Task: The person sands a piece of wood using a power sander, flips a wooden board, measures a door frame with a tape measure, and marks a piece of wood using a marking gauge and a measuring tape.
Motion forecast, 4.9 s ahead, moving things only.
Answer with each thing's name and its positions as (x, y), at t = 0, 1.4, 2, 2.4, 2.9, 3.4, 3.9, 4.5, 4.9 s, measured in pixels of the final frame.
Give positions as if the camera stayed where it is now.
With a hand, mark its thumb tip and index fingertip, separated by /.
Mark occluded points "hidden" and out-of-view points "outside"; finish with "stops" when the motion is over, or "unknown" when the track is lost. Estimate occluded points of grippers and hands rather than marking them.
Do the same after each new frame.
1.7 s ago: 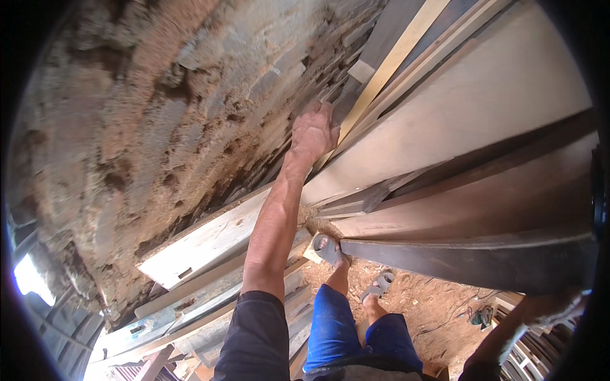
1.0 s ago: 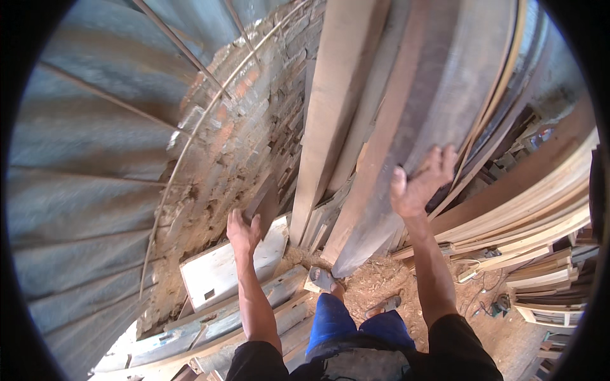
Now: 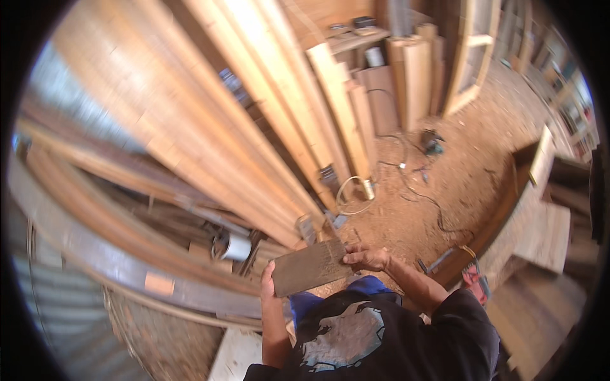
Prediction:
short dark weathered wood block: (310, 268) (460, 168) (470, 129) (515, 110) (519, 120) (535, 124) (547, 120) (547, 140) (551, 143)
left hand: (269, 263)/(284, 257) (450, 184)/(448, 184) (455, 140)/(453, 141) (502, 121)/(500, 122) (505, 127)/(502, 129) (523, 131)/(520, 131) (537, 126)/(535, 127) (537, 144)/(535, 146) (542, 147)/(539, 149)
right hand: (343, 258)/(336, 259) (479, 213)/(479, 216) (500, 186)/(499, 187) (525, 180)/(529, 188) (538, 170)/(544, 179) (536, 158)/(543, 168) (539, 158)/(546, 167) (539, 171)/(548, 176) (535, 172)/(543, 179)

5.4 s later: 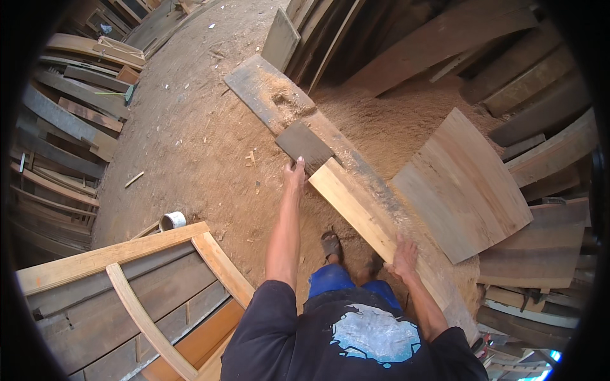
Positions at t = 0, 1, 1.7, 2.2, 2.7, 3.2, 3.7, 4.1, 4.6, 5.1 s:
long pale wooden plank: (367, 217) (391, 242) (390, 242) (416, 265) (425, 274) hidden hidden hidden hidden hidden
left hand: (301, 156)/(299, 163) (370, 238)/(370, 240) (382, 241)/(381, 247) (423, 294)/(430, 282) (413, 305)/(427, 290) (417, 349)/(413, 347) (442, 372)/(441, 369) (466, 373)/(472, 369) (472, 357)/(480, 357) (474, 362)/(481, 360)
right hand: (387, 266)/(401, 233) (381, 254)/(397, 231) (378, 330)/(379, 331) (352, 350)/(347, 350) (360, 377)/(356, 376) (369, 380)/(365, 379) (376, 378)/(373, 378) outside outside outside

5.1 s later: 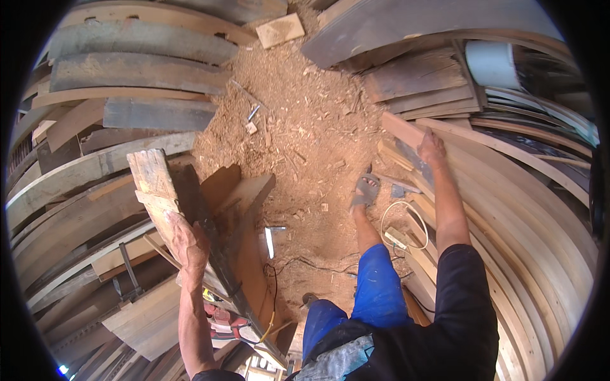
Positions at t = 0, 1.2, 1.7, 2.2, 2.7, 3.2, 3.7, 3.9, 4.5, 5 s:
short pale wood block: (394, 154) (388, 153) (385, 156) (344, 217) (272, 337) (251, 340) (247, 333) (255, 328) (262, 326) (263, 328)
left hand: (195, 225)/(171, 212) (193, 230)/(173, 219) (192, 228)/(174, 215) (225, 229)/(200, 205) (273, 354)/(262, 346) (255, 353)/(254, 341) (269, 349)/(266, 353) (270, 342)/(259, 346) (271, 348)/(255, 346) (271, 350)/(268, 354)
right hand: (422, 144)/(428, 129) (394, 161)/(400, 147) (392, 156)/(392, 146) (373, 222)/(365, 200) (286, 352)/(283, 335) (242, 352)/(240, 339) (237, 340)/(234, 331) (245, 334)/(242, 325) (257, 330)/(246, 324) (256, 332)/(252, 326)

